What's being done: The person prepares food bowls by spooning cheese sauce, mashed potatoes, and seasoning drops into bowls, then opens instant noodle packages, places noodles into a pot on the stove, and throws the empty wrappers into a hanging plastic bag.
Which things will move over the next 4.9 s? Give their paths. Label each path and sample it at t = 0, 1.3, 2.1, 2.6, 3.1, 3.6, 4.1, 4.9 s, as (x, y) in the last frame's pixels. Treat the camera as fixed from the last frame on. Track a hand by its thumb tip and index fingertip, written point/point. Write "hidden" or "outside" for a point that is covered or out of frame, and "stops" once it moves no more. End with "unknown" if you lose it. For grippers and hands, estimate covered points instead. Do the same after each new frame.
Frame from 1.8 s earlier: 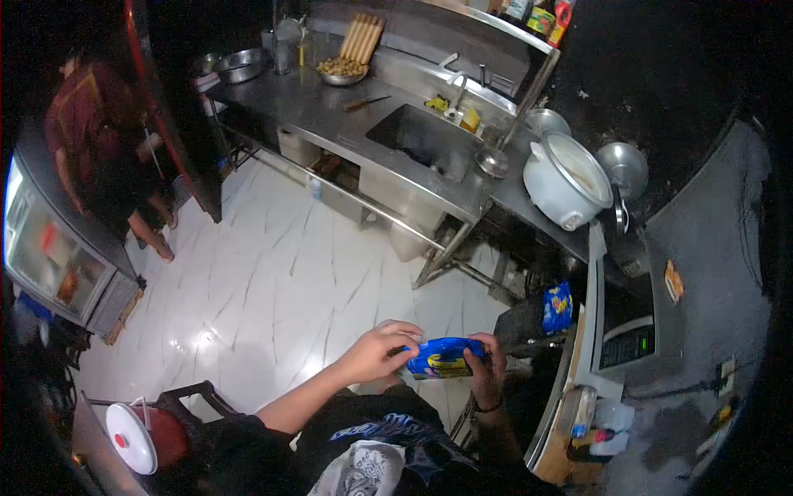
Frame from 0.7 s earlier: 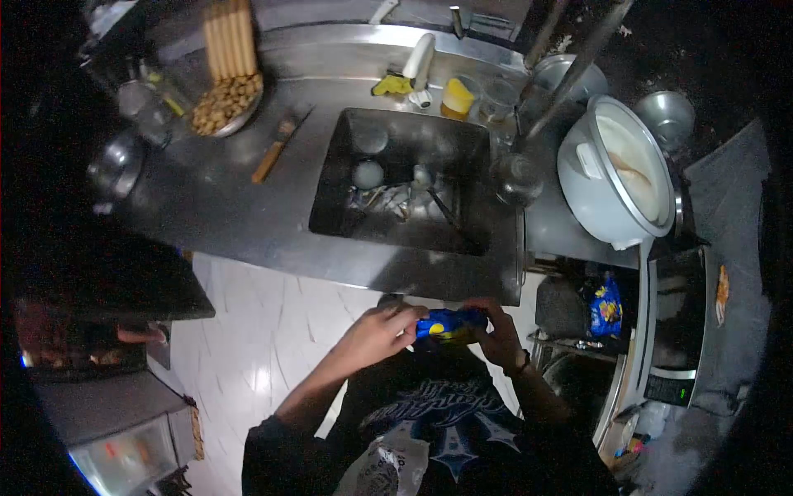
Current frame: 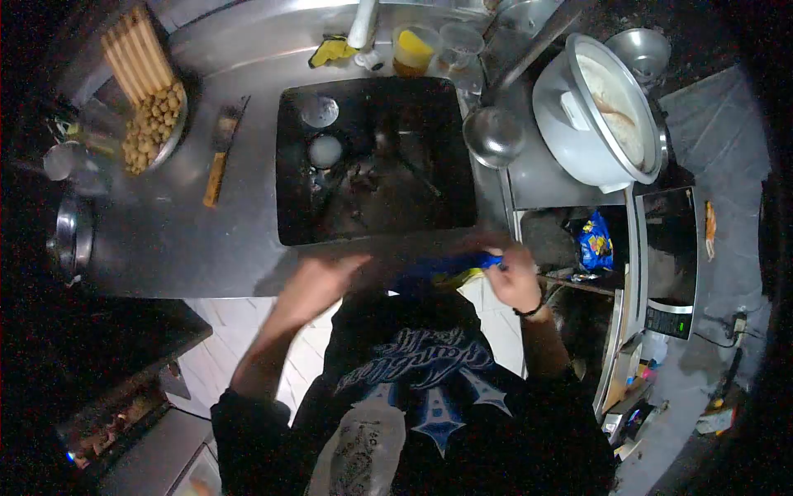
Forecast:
blue instant noodle packet: (449, 269) (454, 285) (429, 262) (417, 264) (441, 309) (478, 310) (565, 390) (595, 469)
left hand: (350, 276)/(367, 257) (440, 295)/(444, 283) (399, 260)/(395, 248) (413, 299)/(417, 272) (409, 331)/(397, 324) (449, 343)/(458, 319) (520, 397)/(534, 387) (592, 460)/(601, 462)
right hand: (489, 265)/(477, 247) (456, 251)/(477, 221) (440, 256)/(463, 226) (445, 299)/(440, 279) (456, 357)/(459, 343) (501, 341)/(493, 327) (577, 422)/(584, 416) (590, 477)/(598, 474)

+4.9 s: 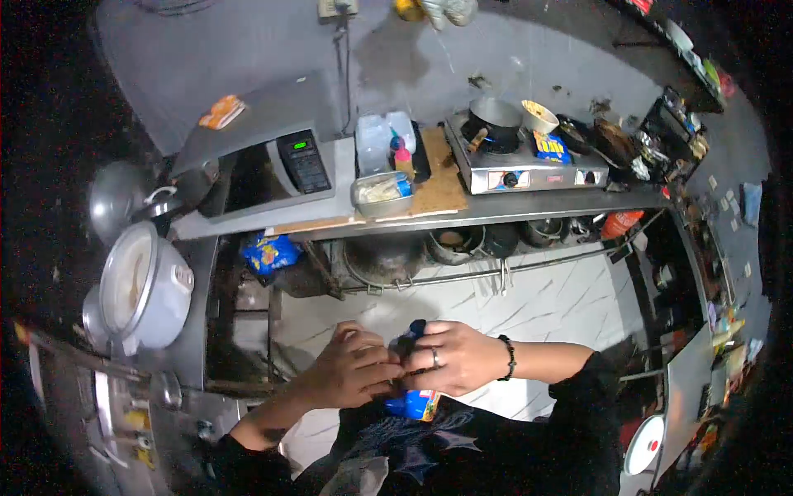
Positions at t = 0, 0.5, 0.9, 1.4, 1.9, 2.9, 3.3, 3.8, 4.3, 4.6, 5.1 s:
blue instant noodle packet: (413, 378) (459, 206) (465, 152) (490, 141) (547, 135) (523, 121) (513, 118) (506, 116) (474, 102) (471, 103) (481, 98)
yellow dry noodle block: hidden (459, 265) (461, 197) (499, 187) (538, 177) (520, 166) (507, 157) (505, 122) (472, 108) (484, 75) (492, 68)
left hand: (389, 387)/(394, 371) (443, 240)/(435, 230) (444, 173)/(441, 169) (494, 160)/(496, 156) (542, 153)/(545, 148) (518, 138)/(517, 131) (507, 147)/(510, 133) (475, 118)/(474, 119) (462, 118)/(446, 115) (462, 103)/(450, 101) (466, 88)/(465, 94)
right hand: (429, 388)/(414, 382) (480, 216)/(488, 212) (496, 150)/(497, 151) (496, 142)/(503, 142) (549, 134)/(546, 131) (528, 118)/(532, 116) (522, 102)/(526, 111) (525, 74)/(511, 74) (509, 89)/(502, 80) (503, 76)/(502, 74) (503, 71)/(487, 54)

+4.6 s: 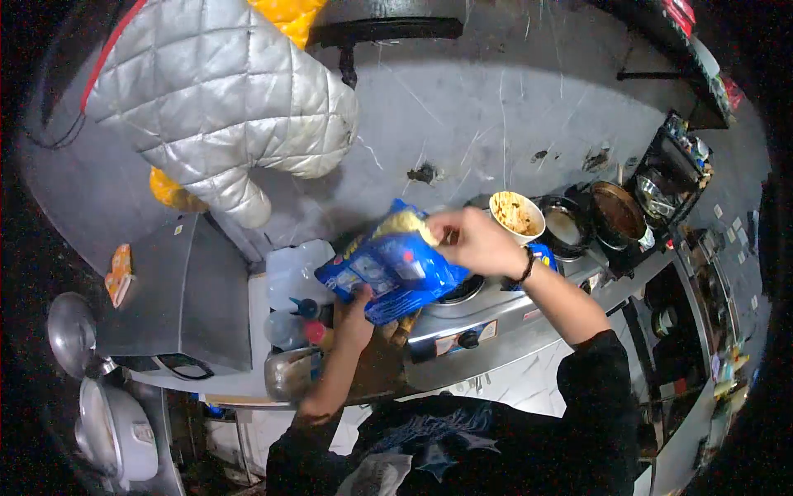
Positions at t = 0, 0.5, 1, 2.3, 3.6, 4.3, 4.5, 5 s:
blue instant noodle packet: (390, 270) (414, 242) (395, 235) (384, 342) stops
blue instant noodle packet: (540, 259) (540, 259) (540, 259) (540, 259) (482, 364) (496, 424) (474, 446) (483, 495)
yellow dry noodle block: (406, 228) (426, 196) (456, 180) (451, 247) stops
left hand: (370, 288)/(357, 269) (382, 241)/(388, 234) (368, 235)/(374, 232) (385, 374)/(360, 358) (475, 340)/(471, 333) (493, 430)/(525, 412) (471, 445)/(487, 443) outside
right hand: (435, 251)/(436, 243) (443, 216)/(410, 180) (469, 173)/(467, 149) (494, 334)/(498, 324) (534, 343)/(554, 333) (544, 407)/(562, 387) (515, 440)/(537, 424) outside

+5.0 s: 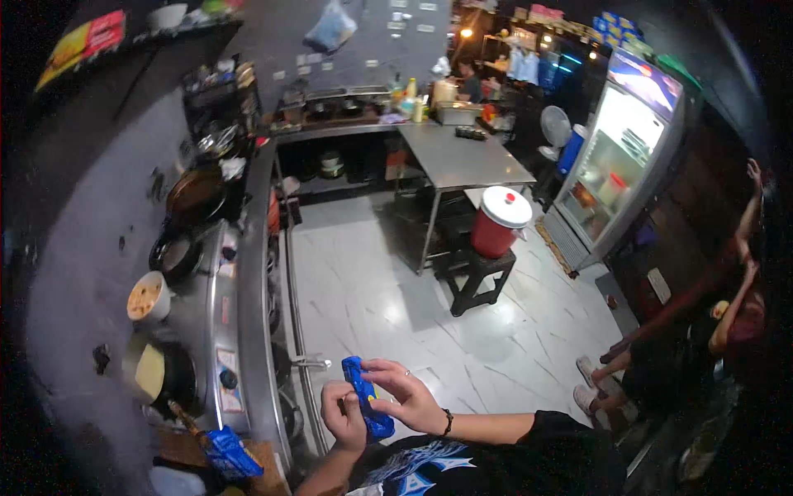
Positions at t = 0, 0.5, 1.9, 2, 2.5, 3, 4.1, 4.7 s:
blue instant noodle packet: (367, 399) (539, 375) (586, 476) (616, 482) (636, 481) (592, 471) (586, 459) (591, 465)
left hand: (356, 390)/(355, 391) (537, 376)/(531, 372) (585, 472)/(583, 444) (597, 474)/(597, 447) (630, 478)/(632, 458) (611, 474)/(605, 459) (606, 465)/(600, 451) (607, 464)/(601, 451)
right hand: (375, 403)/(369, 376) (546, 370)/(544, 360) (626, 479)/(641, 466) (633, 486)/(642, 477) (646, 494)/(659, 478) unknown

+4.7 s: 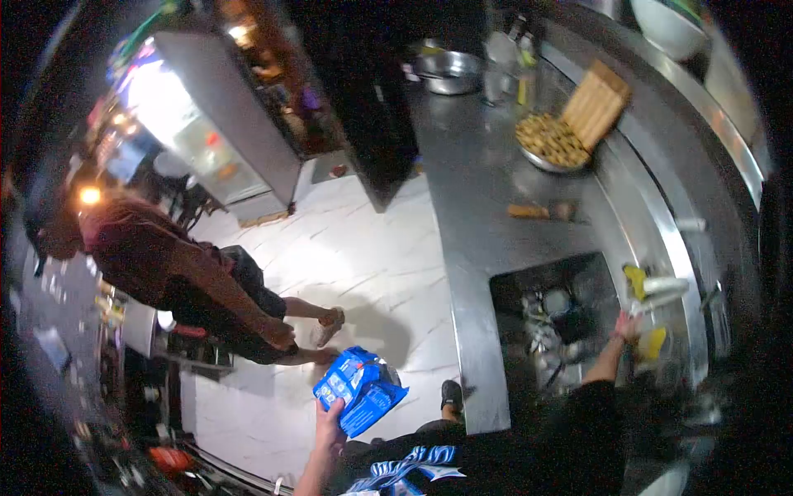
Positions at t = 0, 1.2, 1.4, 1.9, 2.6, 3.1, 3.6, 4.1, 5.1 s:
blue instant noodle packet: (359, 391) (251, 479) outside outside outside hidden hidden hidden outside
left hand: (340, 398)/(333, 385) (246, 495)/(244, 479) outside outside outside unknown
right hand: (614, 297)/(627, 300) (231, 446)/(225, 438) (210, 493)/(212, 487) outside outside unknown

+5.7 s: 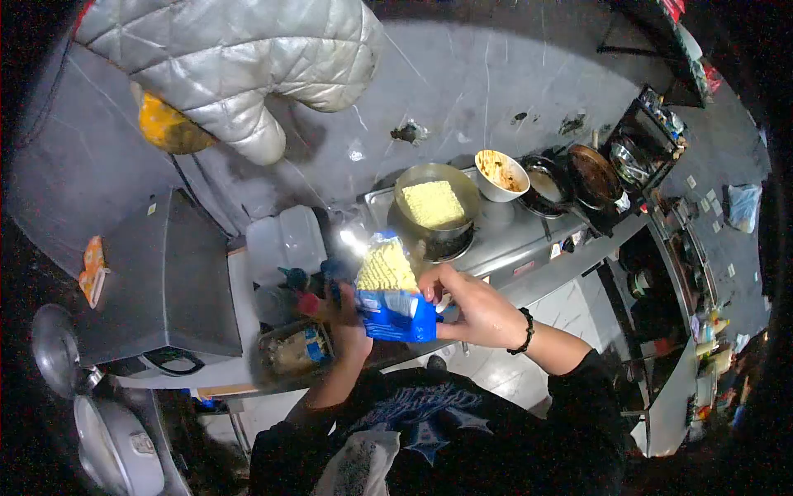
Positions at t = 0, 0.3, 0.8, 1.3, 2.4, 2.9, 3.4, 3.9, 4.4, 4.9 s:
blue instant noodle packet: (381, 308) (381, 308) (381, 308) (381, 308) (381, 308) (381, 308) (381, 308) (381, 308) (381, 308) (415, 337)
blue instant noodle packet: (394, 301) (401, 298) (408, 294) (407, 298) (384, 297) (394, 267) (400, 213) (350, 237) (341, 364) (378, 372)
yellow dry noodle block: (387, 269) (388, 260) (396, 258) (391, 263) (384, 262) (380, 234) (431, 157) (438, 196) stops
left hand: (343, 287)/(350, 272) (358, 273)/(371, 257) (350, 279)/(359, 270) (356, 288)/(365, 279) (359, 279)/(367, 267) (341, 263)/(344, 253) (361, 213)/(357, 210) (312, 251)/(322, 244) (309, 348)/(331, 338) (359, 357)/(390, 357)
right hand: (430, 324)/(432, 290) (447, 330)/(437, 308) (473, 313)/(462, 317) (466, 321)/(457, 322) (428, 329)/(408, 323) (417, 250)/(415, 238) (459, 149)/(465, 153) (465, 180)/(482, 172) (402, 324)/(410, 307) (434, 368)/(433, 349)

